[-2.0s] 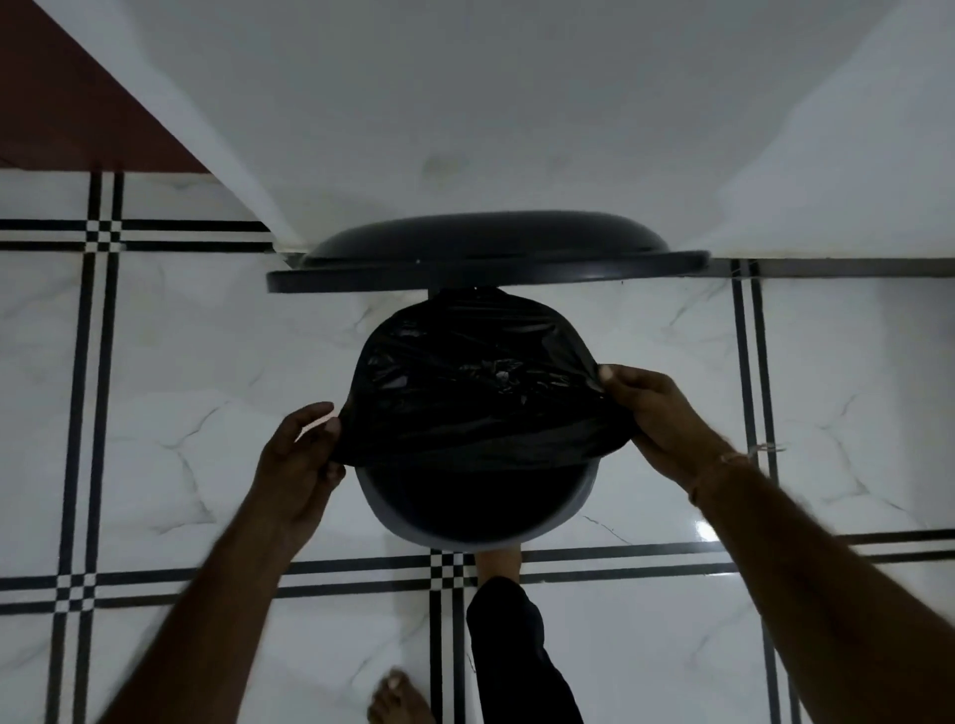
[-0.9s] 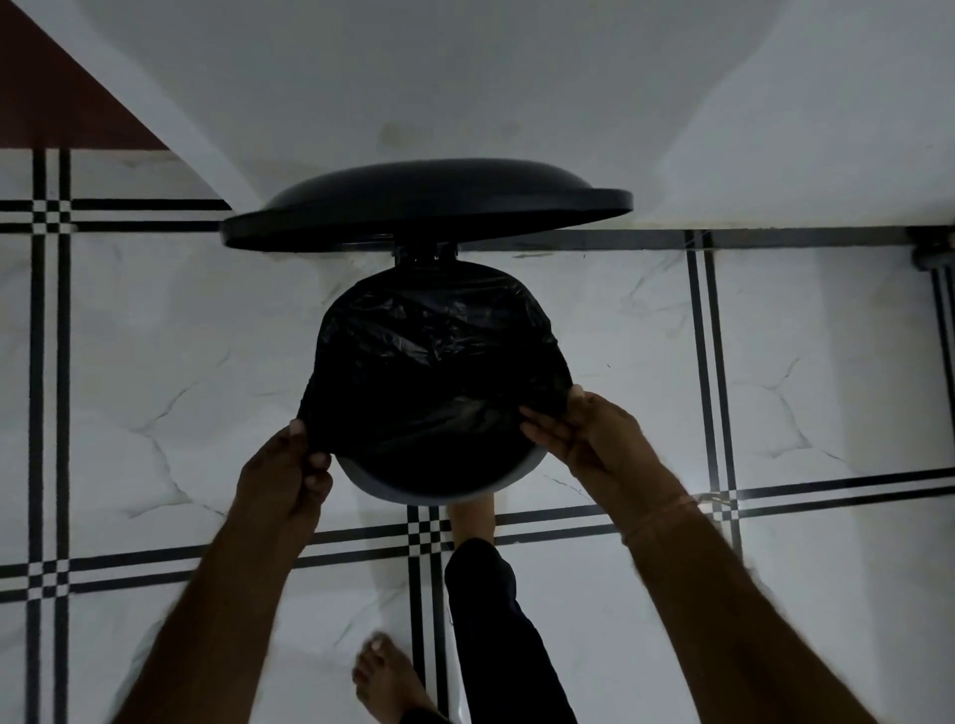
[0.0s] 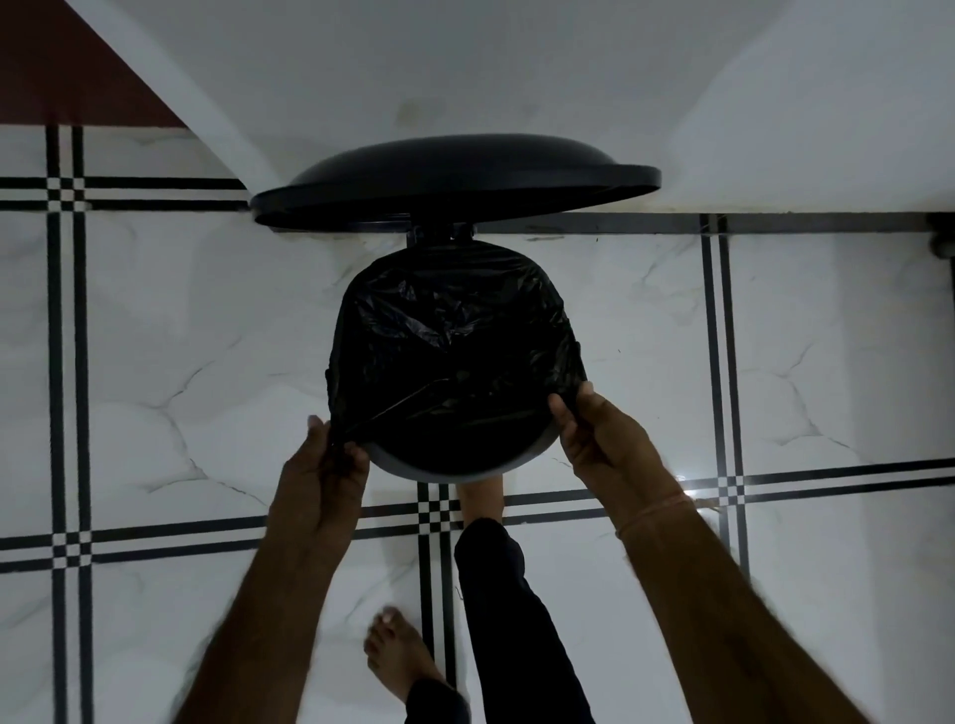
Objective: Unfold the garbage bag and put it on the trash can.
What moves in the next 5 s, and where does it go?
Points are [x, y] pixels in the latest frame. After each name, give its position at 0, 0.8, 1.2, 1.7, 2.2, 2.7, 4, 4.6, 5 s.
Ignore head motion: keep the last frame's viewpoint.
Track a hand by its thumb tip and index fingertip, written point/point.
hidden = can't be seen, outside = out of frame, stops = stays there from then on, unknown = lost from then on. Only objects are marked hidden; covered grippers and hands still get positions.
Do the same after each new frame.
left hand: [335, 420]/[345, 413] [352, 449]/[368, 442] [366, 459]/[387, 454] [393, 476]/[400, 469] [392, 484]/[418, 471] [400, 480]/[403, 474] [352, 422]/[377, 424] [354, 423]/[379, 424] [345, 412]/[373, 415]
right hand: [575, 389]/[565, 389] [564, 416]/[544, 422] [546, 451]/[525, 453] [529, 471]/[508, 477] [465, 473]/[444, 488] [520, 460]/[501, 462] [622, 394]/[596, 416] [583, 393]/[574, 406] [582, 392]/[572, 400]

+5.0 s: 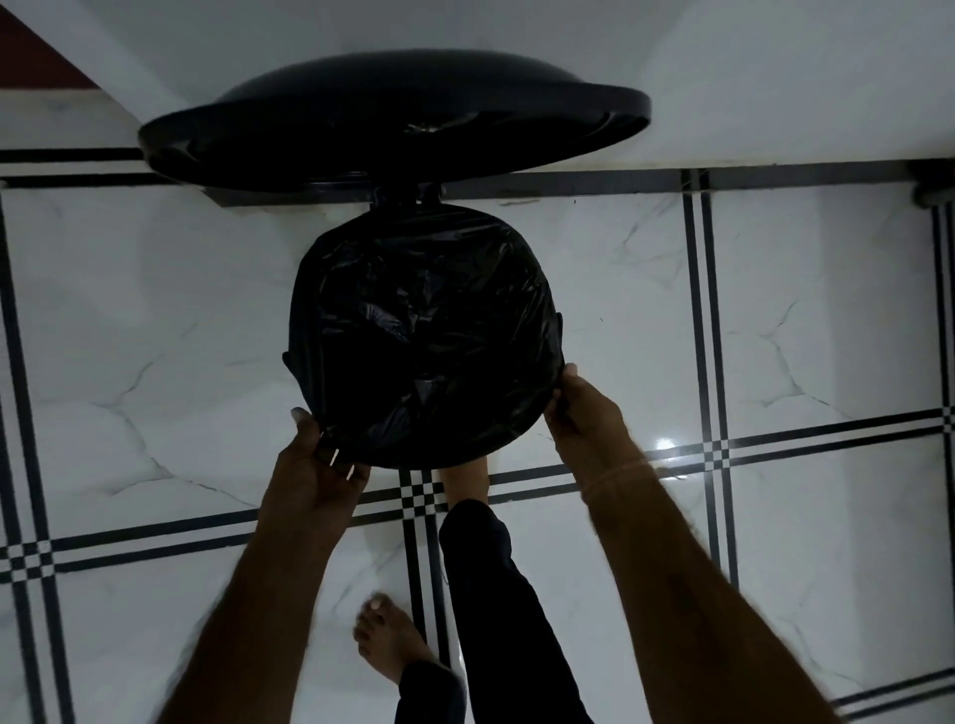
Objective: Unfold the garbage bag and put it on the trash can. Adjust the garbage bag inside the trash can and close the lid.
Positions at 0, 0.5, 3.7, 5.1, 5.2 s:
left hand: [306, 402]/[337, 403] [337, 432]/[368, 422] [309, 388]/[333, 374] unknown
right hand: [563, 365]/[552, 374] [542, 396]/[531, 397] [438, 368]/[461, 336] unknown

